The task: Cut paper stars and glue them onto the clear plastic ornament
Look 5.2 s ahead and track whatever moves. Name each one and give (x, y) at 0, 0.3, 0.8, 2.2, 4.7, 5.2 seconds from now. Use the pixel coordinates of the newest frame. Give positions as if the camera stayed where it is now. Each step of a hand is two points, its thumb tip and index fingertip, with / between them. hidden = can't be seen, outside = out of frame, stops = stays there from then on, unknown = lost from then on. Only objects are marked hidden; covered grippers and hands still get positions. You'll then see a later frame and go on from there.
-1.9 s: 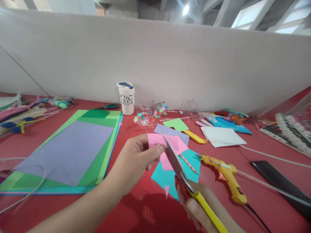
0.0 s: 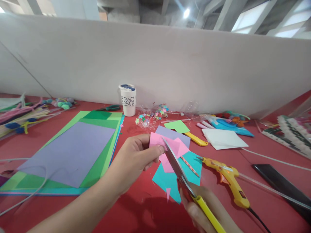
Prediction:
small pink paper piece: (160, 142) (159, 141) (160, 147) (167, 154) (158, 138) (158, 138)
left hand: (164, 147)/(166, 154) (162, 144)/(160, 153) (165, 144)/(161, 152) (170, 151)/(167, 161) (164, 144)/(161, 151) (161, 143)/(162, 150)
right hand: (177, 198)/(180, 203) (176, 197)/(185, 205) (177, 194)/(171, 186) (192, 203)/(186, 210) unknown

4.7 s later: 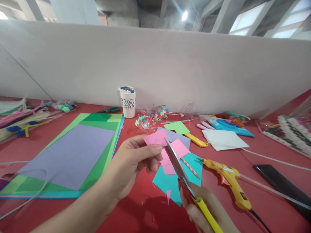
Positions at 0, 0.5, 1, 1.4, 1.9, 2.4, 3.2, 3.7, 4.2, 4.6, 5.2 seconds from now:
small pink paper piece: (156, 140) (157, 140) (157, 140) (156, 140) (156, 140) (157, 141) (156, 141) (157, 143) (159, 146) (162, 148) (165, 148)
left hand: (163, 146)/(160, 153) (160, 145)/(160, 152) (158, 147)/(159, 153) (159, 147)/(160, 152) (159, 146)/(160, 153) (158, 148)/(159, 153) (158, 147)/(158, 155) (160, 145)/(157, 152) (159, 150)/(159, 157) (164, 150)/(161, 160) (167, 152)/(167, 161)

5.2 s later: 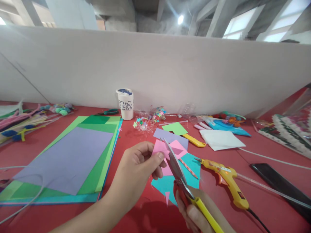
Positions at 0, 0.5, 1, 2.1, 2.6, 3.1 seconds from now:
small pink paper piece: (162, 150) (162, 150) (161, 150) (157, 147) stops
left hand: (163, 153)/(164, 162) (164, 152)/(165, 162) (164, 152)/(164, 162) (164, 154)/(159, 161) (159, 147)/(161, 153) (161, 149)/(163, 156)

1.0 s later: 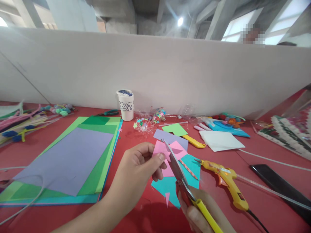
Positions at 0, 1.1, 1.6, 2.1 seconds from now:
small pink paper piece: (162, 151) (157, 148) stops
left hand: (164, 153)/(165, 163) (164, 155)/(160, 162) (160, 148)/(161, 154) (162, 150)/(164, 157)

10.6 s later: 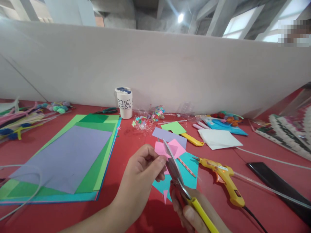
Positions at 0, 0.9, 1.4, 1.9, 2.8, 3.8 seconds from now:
small pink paper piece: (162, 150) (162, 149) (160, 143) (155, 138) (157, 142) (156, 143)
left hand: (166, 155)/(158, 166) (165, 155)/(158, 165) (160, 149)/(157, 155) (156, 143)/(154, 150) (159, 149)/(155, 154) (158, 148)/(155, 154)
right hand: (185, 206)/(180, 212) (183, 201)/(184, 214) (181, 195)/(183, 209) unknown

